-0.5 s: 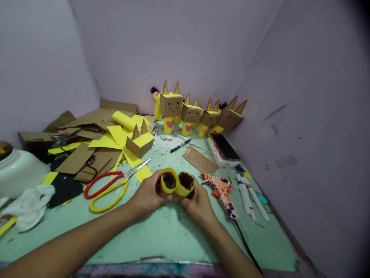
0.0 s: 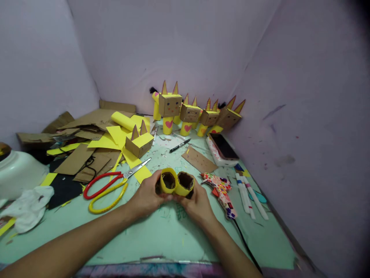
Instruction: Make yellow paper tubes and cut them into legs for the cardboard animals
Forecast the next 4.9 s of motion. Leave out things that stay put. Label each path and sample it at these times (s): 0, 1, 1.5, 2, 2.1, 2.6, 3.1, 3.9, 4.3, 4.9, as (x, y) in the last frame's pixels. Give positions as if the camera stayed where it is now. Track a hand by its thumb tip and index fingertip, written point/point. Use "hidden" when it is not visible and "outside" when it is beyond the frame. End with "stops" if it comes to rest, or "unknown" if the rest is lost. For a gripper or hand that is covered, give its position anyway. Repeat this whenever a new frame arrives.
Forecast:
yellow paper-covered cardboard tube: (168, 181) (168, 172) (169, 180) (169, 181) (168, 177) (167, 174) (161, 166) (164, 176) (161, 175) (165, 171)
yellow paper-covered cardboard tube: (184, 185) (182, 173) (184, 181) (184, 181) (186, 179) (183, 179) (196, 172) (181, 174) stops
left hand: (175, 196)/(171, 176) (173, 171)/(171, 168) (175, 196)/(170, 173) (172, 195)/(171, 177) (170, 194)/(168, 173) (174, 191)/(169, 169) (161, 178)/(153, 157) (168, 160)/(168, 165) (162, 192)/(166, 161) (170, 186)/(168, 171)
right hand: (174, 195)/(177, 177) (180, 173)/(177, 170) (172, 193)/(179, 173) (176, 193)/(181, 174) (176, 191)/(184, 172) (172, 192)/(179, 174) (188, 181)/(199, 165) (175, 175)/(178, 158) (173, 184)/(185, 156) (173, 184)/(177, 165)

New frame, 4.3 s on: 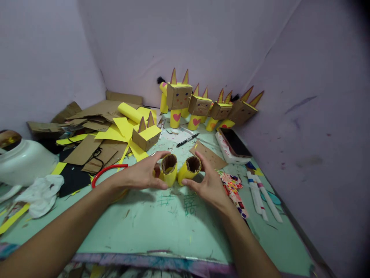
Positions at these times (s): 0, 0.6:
left hand: (170, 187)/(174, 155) (177, 181)/(176, 166)
right hand: (181, 180)/(194, 151) (181, 179)/(185, 160)

